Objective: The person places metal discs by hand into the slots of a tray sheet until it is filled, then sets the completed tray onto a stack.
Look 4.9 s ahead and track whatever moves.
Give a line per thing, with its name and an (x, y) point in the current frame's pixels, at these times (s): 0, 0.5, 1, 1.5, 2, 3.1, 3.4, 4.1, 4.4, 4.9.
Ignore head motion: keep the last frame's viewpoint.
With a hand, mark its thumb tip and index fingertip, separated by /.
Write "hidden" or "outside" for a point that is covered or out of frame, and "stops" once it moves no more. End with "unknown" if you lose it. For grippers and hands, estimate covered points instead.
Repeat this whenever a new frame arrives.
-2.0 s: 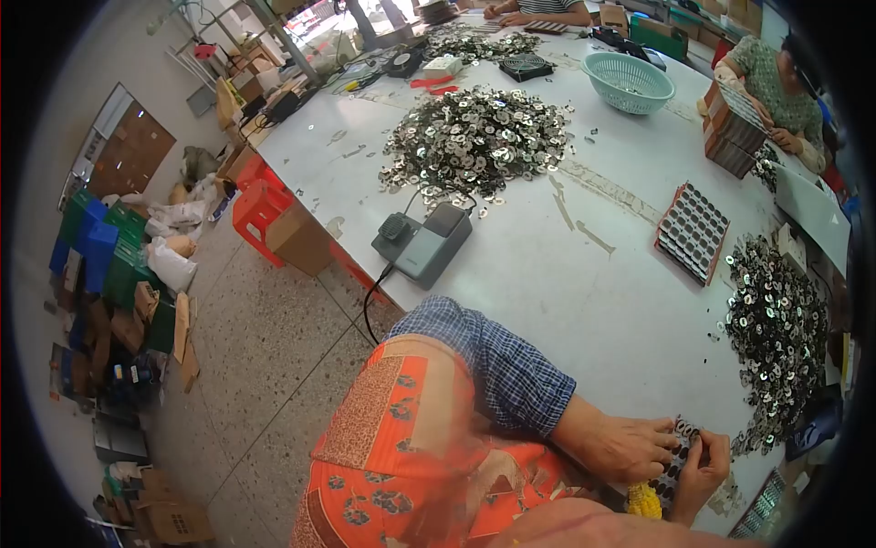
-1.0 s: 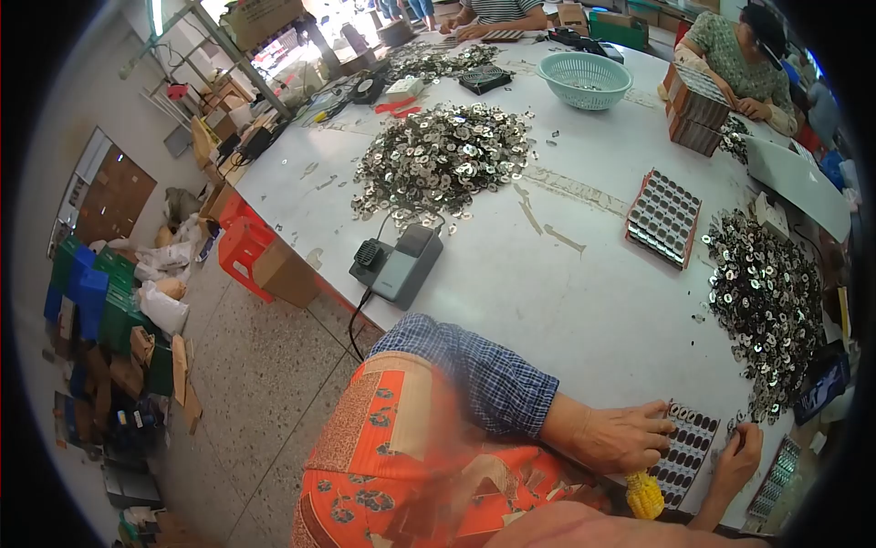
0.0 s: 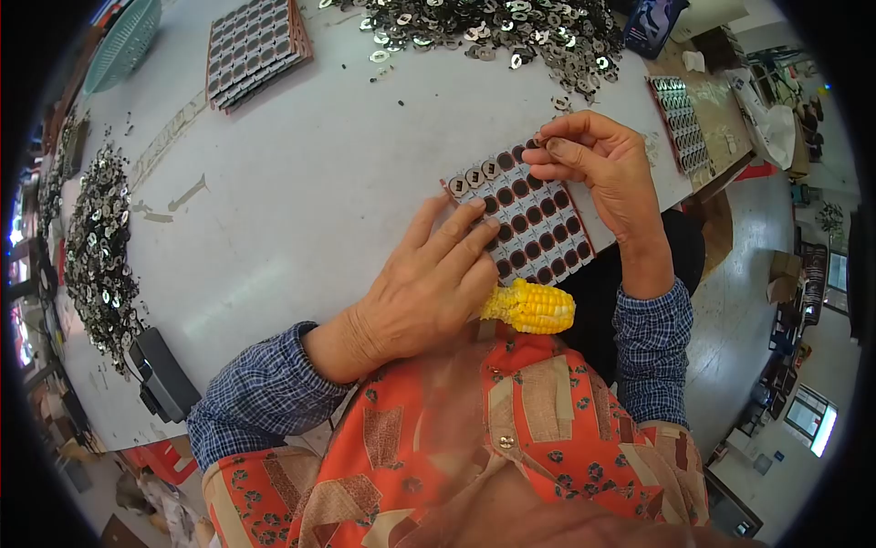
small silver metal disc: (539, 142) (515, 157) (503, 160) stops
small silver metal disc: hidden hidden hidden (560, 125) (550, 141) (522, 155) stops
small silver metal disc: hidden hidden hidden hidden hidden hidden hidden hidden (582, 114) (547, 147)
right hand: (550, 140)/(540, 124) (522, 158)/(516, 149) (515, 163)/(510, 154) (572, 134)/(565, 118) (553, 136)/(542, 128) (528, 157)/(527, 150) (529, 163)/(527, 156) (598, 109)/(594, 104) (587, 117)/(589, 114) (553, 151)/(544, 146)

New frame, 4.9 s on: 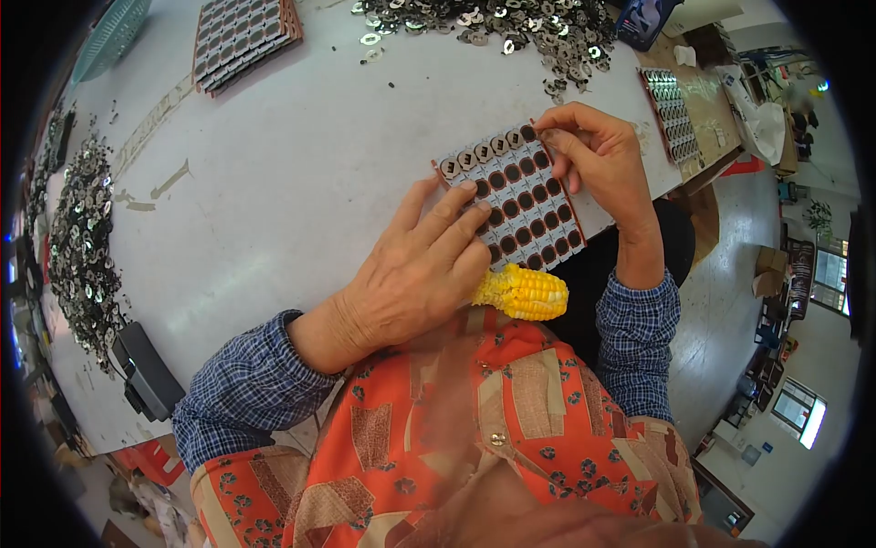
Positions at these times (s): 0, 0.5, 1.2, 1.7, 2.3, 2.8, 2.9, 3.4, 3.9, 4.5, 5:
partly eaten yellow corn cob: (524, 292) (525, 292) (524, 296) (527, 321) (526, 331) (526, 330) (526, 332) (527, 329) (528, 327) (524, 353) (524, 340)
small silver metal disc: hidden hidden hidden (566, 125) (514, 155) (463, 198) (464, 198) (465, 199) (469, 185) stops
left hand: (460, 270)/(465, 252) (465, 270)/(466, 251) (467, 272)/(467, 252) (478, 286)/(477, 272) (480, 302)/(476, 286) (475, 302)/(474, 283) (477, 304)/(475, 287) (474, 304)/(472, 287) (482, 298)/(475, 286) (481, 310)/(473, 302) (483, 293)/(478, 282)
right hand: (545, 137)/(536, 131) (536, 140)/(528, 131) (592, 122)/(590, 116) (569, 133)/(579, 130) (523, 153)/(513, 137) (478, 194)/(472, 186) (478, 194)/(471, 185) (481, 197)/(476, 192) (547, 118)/(545, 100) (571, 84)/(576, 79) (555, 118)/(548, 101)

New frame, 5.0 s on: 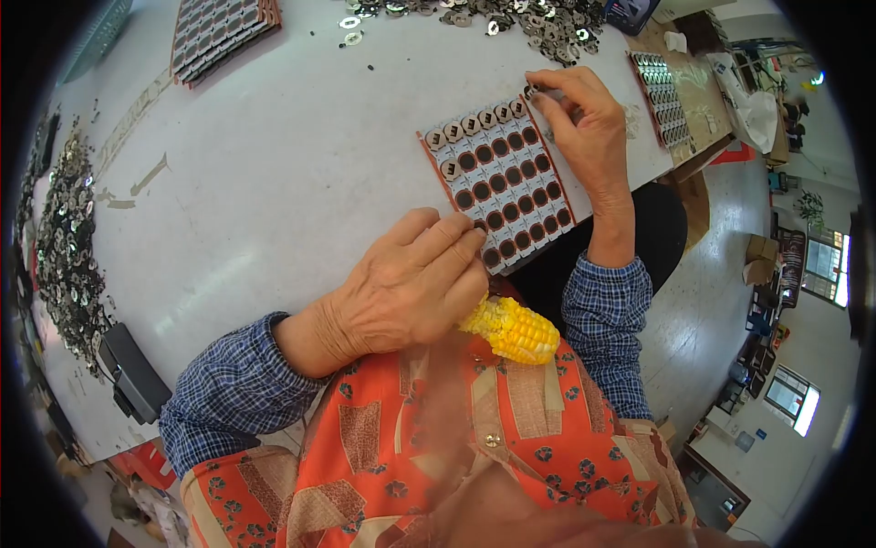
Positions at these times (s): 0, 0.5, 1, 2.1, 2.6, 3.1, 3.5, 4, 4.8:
partly eaten yellow corn cob: (513, 329) (510, 323) (510, 320) (510, 316) (513, 314) (515, 310) (513, 309) (513, 311) (511, 304)
small silver metal disc: hidden (546, 79) (529, 120) (476, 158) stops
small silver metal disc: hidden (535, 92) (535, 92) (535, 92) (535, 92) (535, 92) (557, 79) (509, 144) (492, 150)
left hand: (468, 280)/(463, 268) (466, 275)/(460, 266) (460, 274)/(461, 261) (458, 278)/(453, 264) (461, 279)/(460, 263) (459, 279)/(456, 264) (458, 281)/(453, 267) (460, 282)/(451, 270) (464, 270)/(476, 254)
right hand: (541, 100)/(534, 82) (556, 87)/(552, 76) (538, 116)/(526, 113) (484, 161)/(474, 145) (482, 159)/(476, 148) (530, 131)/(524, 104) (560, 86)/(559, 77) (515, 150)/(505, 128) (503, 156)/(502, 136)

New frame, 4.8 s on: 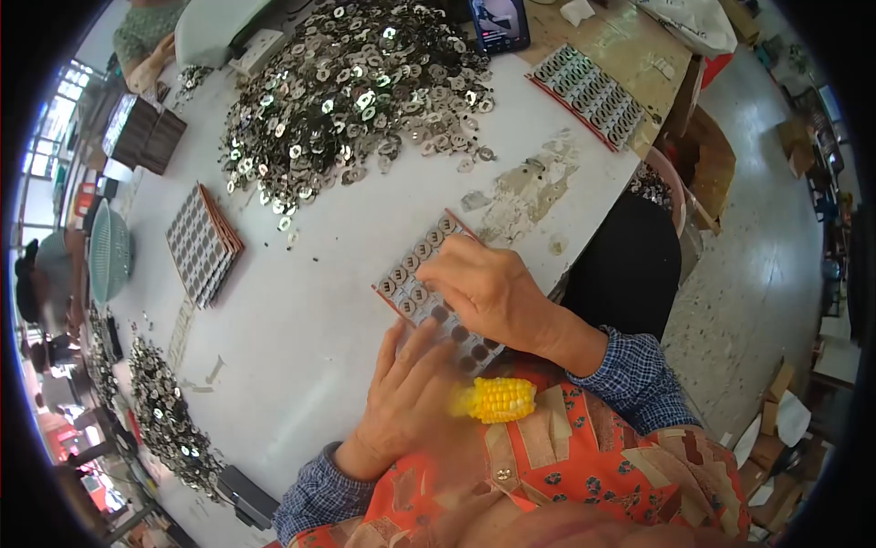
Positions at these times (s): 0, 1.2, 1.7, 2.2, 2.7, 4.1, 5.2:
small silver metal disc: (486, 153) (486, 153) (486, 153) (482, 179) (514, 193) (447, 265) (447, 265)
small silver metal disc: hidden hidden hidden hidden (482, 154) (482, 154) (490, 220)
left hand: (446, 386)/(450, 372) (449, 381)/(445, 369) (440, 379)/(446, 366) (442, 379)/(440, 369) (440, 381)/(435, 368) (439, 377)/(435, 370) (434, 380)/(429, 373)
right hand: (439, 283)/(426, 273) (434, 276)/(431, 271) (439, 250)/(436, 237) (479, 184)/(486, 183) (514, 192)/(506, 185) (454, 265)/(441, 260) (499, 207)/(498, 212)

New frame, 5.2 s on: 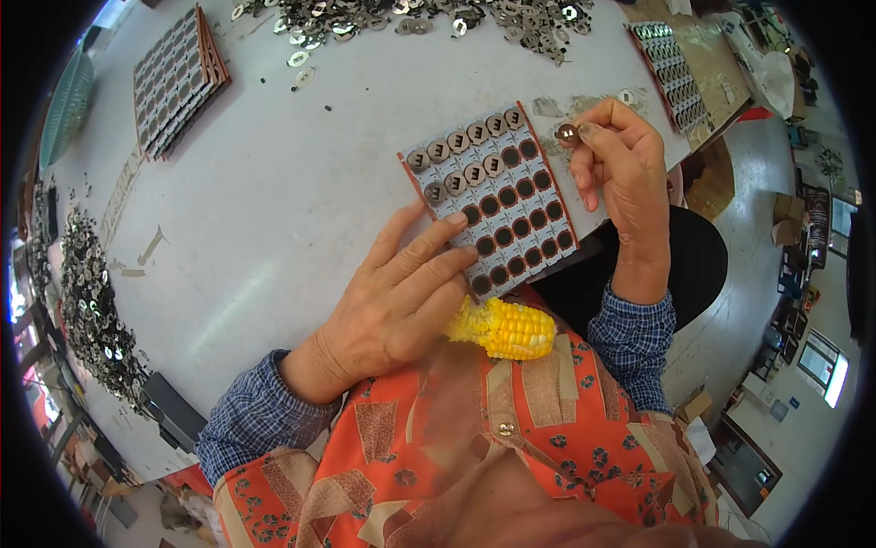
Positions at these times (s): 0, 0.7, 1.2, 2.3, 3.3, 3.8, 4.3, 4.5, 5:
partly eaten yellow corn cob: (504, 329) (505, 329) (506, 333) (504, 330) (511, 325) (506, 384) (504, 381) (498, 327) (473, 222)
gray slotted tray sheet with red edges: (490, 199) (490, 199) (490, 199) (490, 199) (490, 199) (490, 199) (443, 200) (440, 194) (509, 199)
small silver metal disc: (567, 134) (564, 140) (511, 158) (512, 158) (512, 158) (512, 158) hidden hidden hidden
small silver metal disc: (626, 97) (626, 97) (626, 97) (626, 97) (528, 152) (521, 164) hidden hidden hidden
left hand: (445, 297)/(444, 288) (445, 295)/(448, 285) (449, 294)/(448, 287) (447, 294)/(440, 289) (451, 295)/(443, 290) (457, 323)/(437, 325) (461, 353)/(446, 344) (461, 332)/(438, 311) (451, 265)/(415, 238)
right hand: (580, 125)/(575, 131) (582, 154)/(566, 136) (525, 157)/(513, 150) (634, 103)/(636, 90) (533, 155)/(530, 145) (506, 231)/(495, 216) (454, 304)/(465, 270) (454, 300)/(465, 253) (435, 360)/(427, 353)

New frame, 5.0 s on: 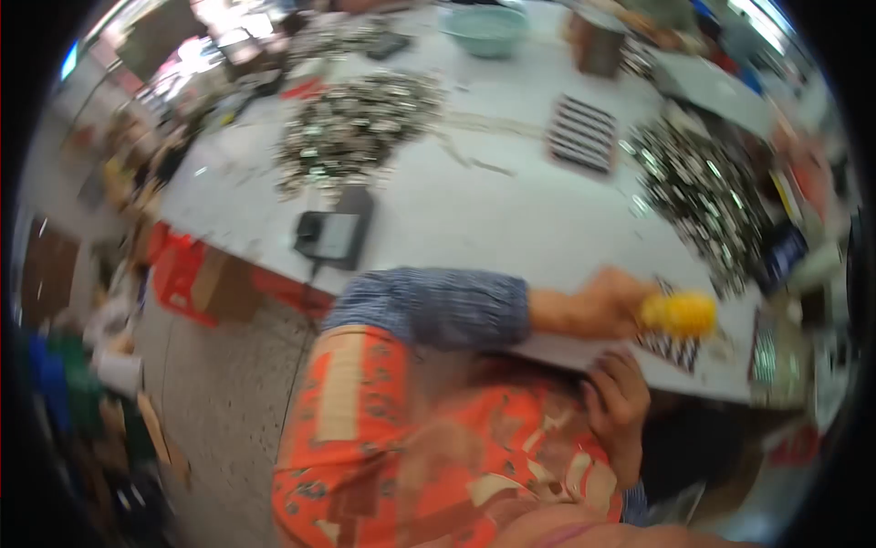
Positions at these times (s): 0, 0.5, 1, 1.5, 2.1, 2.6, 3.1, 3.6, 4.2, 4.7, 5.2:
partly eaten yellow corn cob: (676, 314) (711, 329) (710, 460) (727, 467) outside (704, 516) (729, 498) (649, 537) (667, 414) (642, 367) (642, 377)
gray slotted tray sheet with red edges: (672, 337) (672, 337) (672, 337) (672, 337) (672, 337) (672, 337) (672, 337) (672, 337) (672, 337) (672, 337) (677, 319)
small silver metal disc: hidden hidden hidden hidden hidden hidden hidden hidden hidden (725, 322) (723, 340)
left hand: (651, 330)/(650, 305) (667, 317)/(668, 302) (670, 454)/(678, 423) (648, 462)/(694, 428) outside (640, 534)/(648, 498) (677, 539)/(682, 498) outside/(649, 518) (630, 410)/(645, 389) (619, 344)/(622, 326) (621, 345)/(624, 333)
right hand: (588, 381)/(598, 368) (640, 382)/(643, 399) (661, 393)/(664, 394) (676, 403)/(672, 400) (662, 414)/(655, 414) (690, 420)/(683, 416) (704, 451)/(700, 445) (694, 452)/(692, 451) (729, 363)/(731, 360) (733, 323)/(741, 305) (730, 350)/(734, 338)

